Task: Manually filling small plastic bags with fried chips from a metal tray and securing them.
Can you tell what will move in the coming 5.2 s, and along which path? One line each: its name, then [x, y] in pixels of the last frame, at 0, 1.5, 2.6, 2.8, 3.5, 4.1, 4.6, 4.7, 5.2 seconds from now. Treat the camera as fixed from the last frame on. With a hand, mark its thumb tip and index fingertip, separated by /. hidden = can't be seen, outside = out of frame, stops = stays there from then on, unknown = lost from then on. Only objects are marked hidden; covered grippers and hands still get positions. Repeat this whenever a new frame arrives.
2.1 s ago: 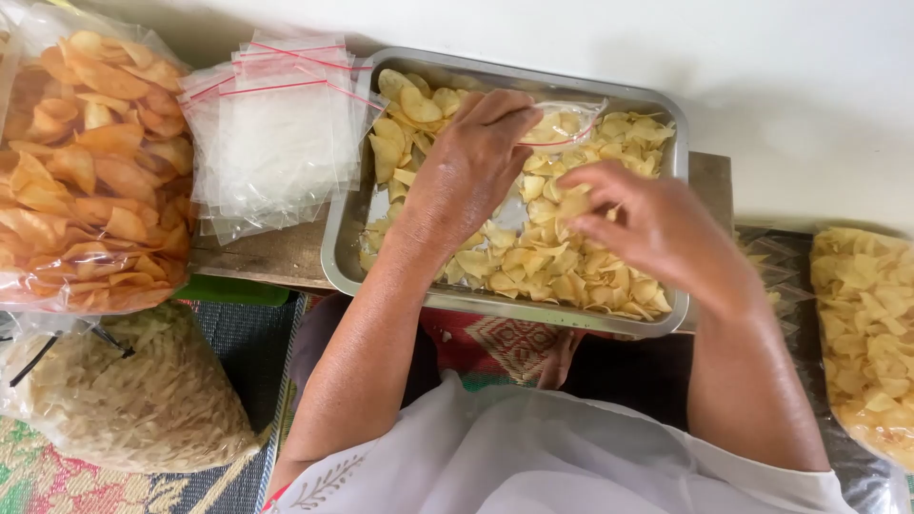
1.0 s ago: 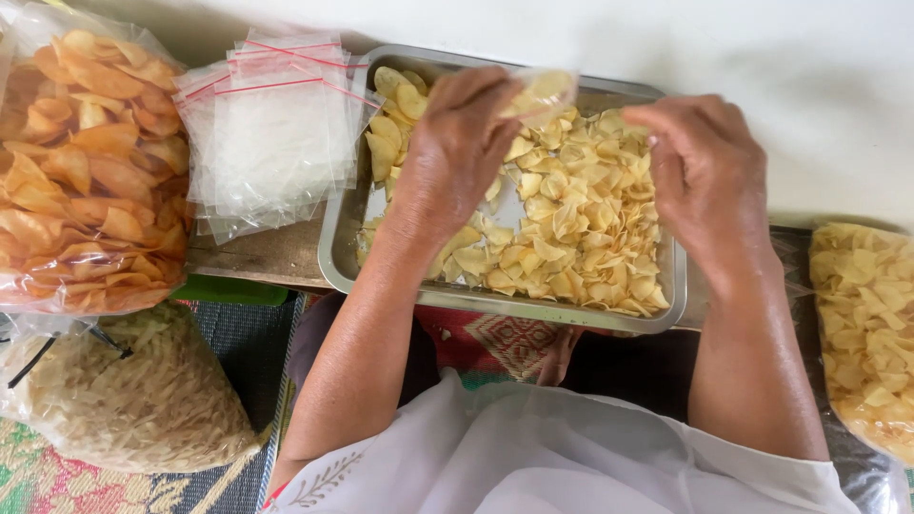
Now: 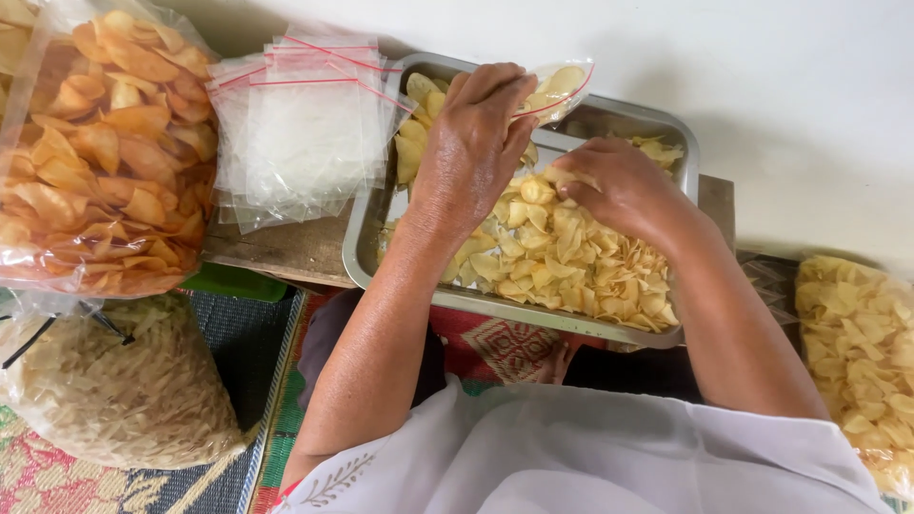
small clear zip bag with red seal: [551, 96] [595, 176] [604, 174] [598, 177] [594, 146] [603, 168] stops
pinch of yellow chips: [568, 178] [604, 174] hidden hidden hidden hidden hidden hidden hidden
pinch of yellow chips: hidden hidden hidden hidden [625, 210] [675, 138] [619, 159] [604, 163] [605, 170]
left hand: [527, 127]/[533, 80] [566, 196]/[584, 156] [578, 202]/[599, 169] [574, 193]/[591, 163] [569, 167]/[580, 133] [574, 188]/[589, 154] [573, 186]/[586, 144] [574, 190]/[588, 148] [580, 195]/[600, 160]
right hand: [568, 185]/[557, 168] [621, 193]/[628, 183] [593, 187]/[610, 186] [618, 185]/[602, 187] [629, 222]/[620, 204] [692, 144]/[709, 127] [631, 156]/[639, 153] [624, 154]/[631, 152] [628, 181]/[618, 170]

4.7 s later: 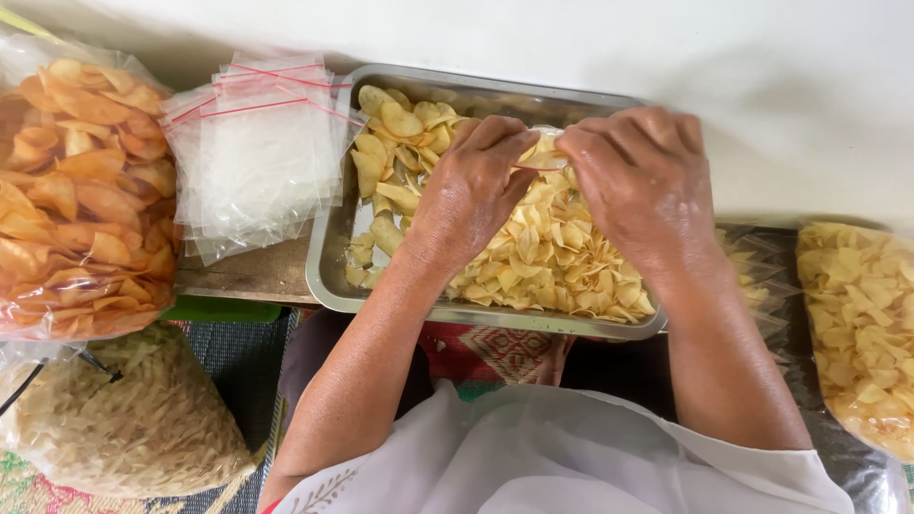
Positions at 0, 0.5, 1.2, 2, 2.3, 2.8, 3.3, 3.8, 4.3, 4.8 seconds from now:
small clear zip bag with red seal: [546, 154] [552, 158] [523, 128] [554, 159] [550, 158] [542, 159] [552, 172] [552, 175] [561, 160] [550, 156]
pinch of yellow chips: hidden hidden [588, 217] [610, 134] [557, 142] [543, 149] hidden hidden hidden hidden
left hand: [527, 179]/[534, 135] [535, 183]/[548, 146] [513, 151]/[514, 118] [532, 180]/[539, 147] [533, 181]/[536, 147] [528, 174]/[538, 136] [542, 188]/[552, 157] [541, 187]/[548, 165] [525, 158]/[529, 142] [529, 156]/[537, 135]
right hand: [571, 136]/[575, 134] [581, 164]/[567, 154] [591, 228]/[580, 218] [633, 134]/[640, 122] [578, 134]/[585, 146] [566, 152]/[568, 153] [584, 160]/[577, 159] [600, 180]/[612, 175] [630, 144]/[628, 119] [593, 188]/[590, 180]

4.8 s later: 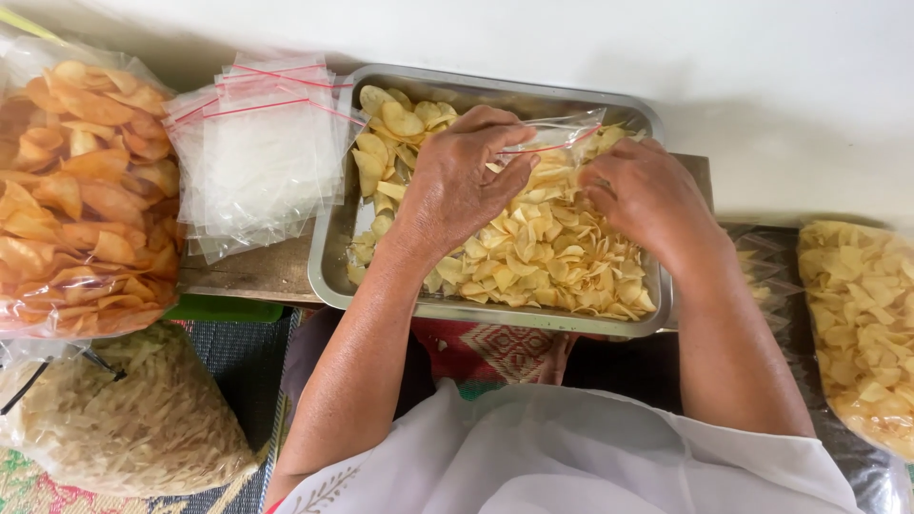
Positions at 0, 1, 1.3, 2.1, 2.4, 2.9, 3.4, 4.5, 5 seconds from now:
small clear zip bag with red seal: [550, 154] [559, 175] [557, 173] [540, 150] [547, 151] [535, 149] [534, 148] [535, 151] [562, 178]
pinch of yellow chips: hidden hidden hidden hidden hidden hidden [571, 214] [578, 216] [578, 151]
left hand: [530, 154]/[538, 133] [533, 182]/[539, 147] [533, 182]/[546, 144] [513, 149]/[524, 120] [516, 153]/[528, 126] [508, 149]/[519, 125] [505, 147]/[518, 125] [504, 147]/[519, 126] [529, 177]/[546, 156]
right hand: [594, 186]/[591, 179] [585, 157]/[581, 157] [591, 159]/[574, 152] [592, 210]/[573, 204] [561, 219]/[554, 210] [581, 207]/[576, 199] [572, 223]/[566, 218] [575, 225]/[567, 207] [587, 161]/[601, 149]

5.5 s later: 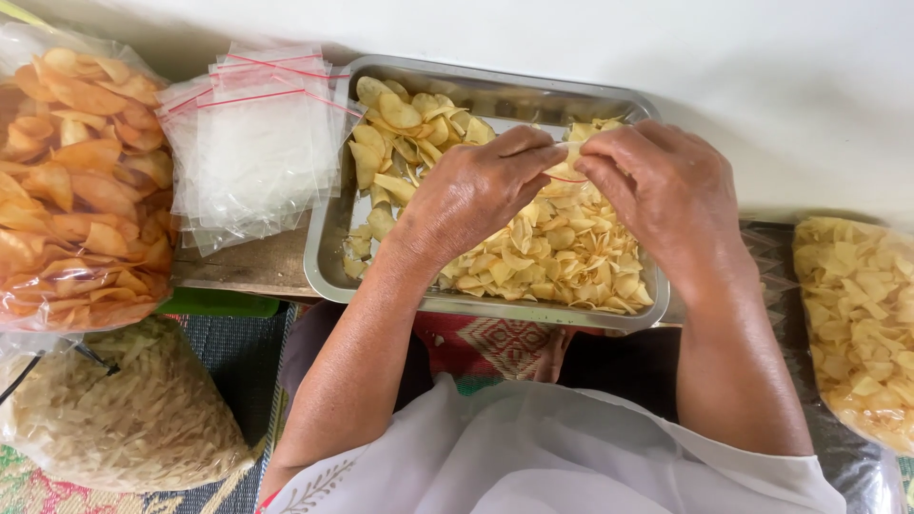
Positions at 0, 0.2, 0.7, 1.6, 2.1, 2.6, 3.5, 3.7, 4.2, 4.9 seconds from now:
small clear zip bag with red seal: [563, 177] [563, 179] [541, 144] [515, 119] [559, 164] [569, 180] [564, 182] [564, 182] [529, 152] [522, 129]
pinch of yellow chips: hidden hidden hidden hidden [643, 139] [614, 130] [578, 159] hidden hidden hidden
left hand: [535, 176]/[555, 147] [530, 179]/[556, 150] [511, 129]/[523, 106] [486, 108]/[496, 80] [526, 147]/[543, 130] [537, 167]/[555, 151] [536, 167]/[552, 152] [539, 167]/[555, 152] [500, 133]/[514, 112] [493, 113]/[504, 94]
right hand: [583, 161]/[594, 152] [587, 164]/[597, 157] [628, 140]/[621, 139] [517, 218]/[519, 217] [649, 133]/[669, 107] [637, 114]/[647, 120] [593, 151]/[600, 155] [580, 160]/[581, 156] [680, 117]/[653, 113] [597, 169]/[582, 160]

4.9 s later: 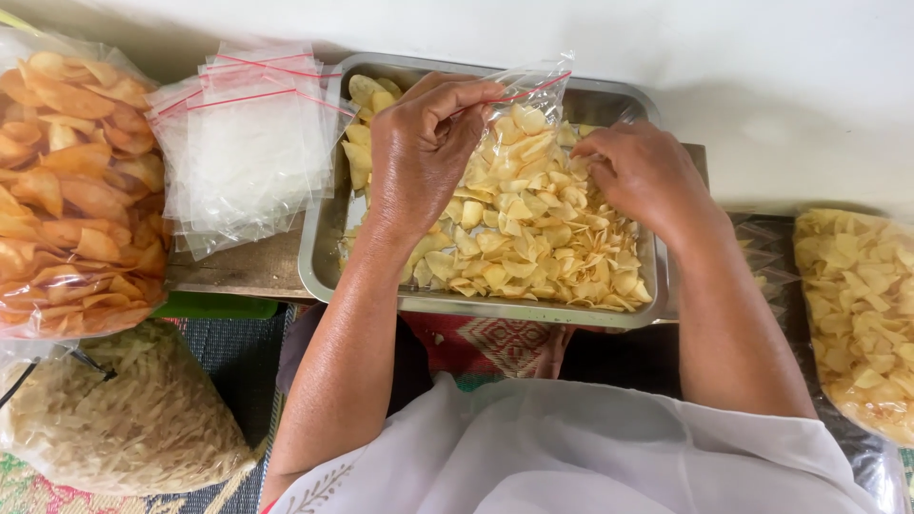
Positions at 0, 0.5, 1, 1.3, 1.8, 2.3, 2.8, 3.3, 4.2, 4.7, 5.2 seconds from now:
small clear zip bag with red seal: [520, 126] [538, 153] [547, 166] [548, 172] [548, 169] [530, 159] [494, 137] [495, 138] [510, 145] [543, 159] [544, 166]
pinch of yellow chips: hidden [593, 168] [622, 115] [554, 135] [554, 141] hidden hidden hidden hidden hidden hidden
pinch of yellow chips: hidden hidden hidden hidden hidden hidden hidden [523, 204] [560, 188] [560, 137] hidden
left hand: [491, 110]/[501, 90] [504, 135]/[520, 123] [517, 148]/[528, 141] [519, 156]/[530, 153] [522, 158]/[531, 143] [507, 137]/[513, 135] [459, 109]/[464, 102] [463, 111]/[467, 99] [486, 118]/[489, 117] [517, 155]/[524, 145] [527, 157]/[533, 149]
right hand: [597, 165]/[582, 156] [610, 168]/[605, 159] [634, 120]/[650, 88] [580, 138]/[581, 126] [576, 137]/[579, 139] [566, 107]/[552, 114] [546, 200]/[536, 195] [551, 212]/[534, 192] [581, 183]/[573, 179] [588, 130]/[584, 133] [591, 141]/[563, 152]

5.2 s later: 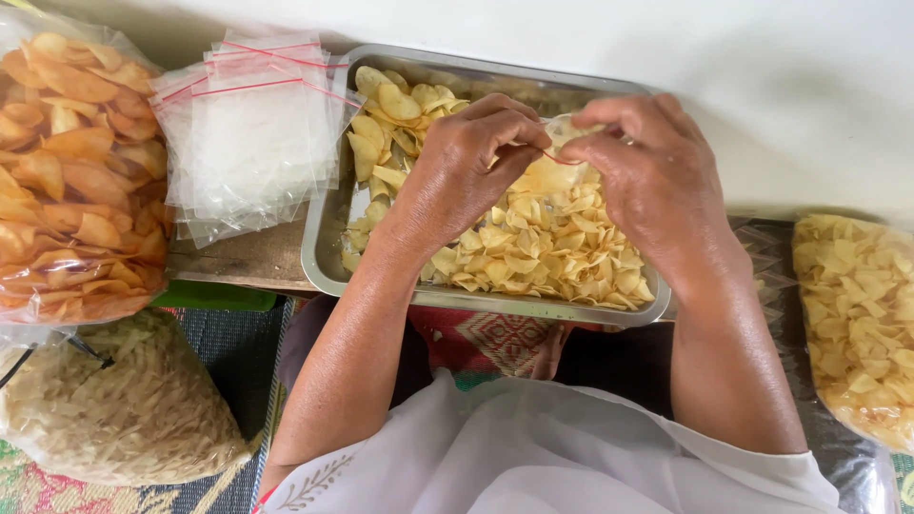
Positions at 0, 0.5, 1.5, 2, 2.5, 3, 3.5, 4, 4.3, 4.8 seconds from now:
small clear zip bag with red seal: [551, 166] [506, 108] [535, 144] [558, 172] [543, 159] [497, 106] [498, 108] [515, 131] [559, 149] [567, 162]
pinch of yellow chips: hidden hidden [645, 104] [573, 135] hidden hidden hidden hidden hidden hidden
pinch of yellow chips: hidden hidden hidden hidden hidden hidden hidden [547, 183] [595, 113] hidden
left hand: [534, 156]/[541, 148] [472, 86]/[475, 72] [504, 118]/[507, 109] [541, 156]/[549, 145] [524, 132]/[528, 132] [466, 83]/[467, 74] [469, 90]/[473, 82] [490, 103]/[499, 90] [535, 138]/[544, 123] [552, 156]/[564, 144]
right hand: [598, 142]/[571, 152] [641, 150]/[621, 140] [673, 107]/[677, 100] [599, 131]/[596, 132] [595, 105]/[589, 111] [506, 193]/[488, 187] [507, 204]/[498, 199] [570, 192]/[555, 179] [636, 117]/[632, 112] [585, 151]/[594, 143]

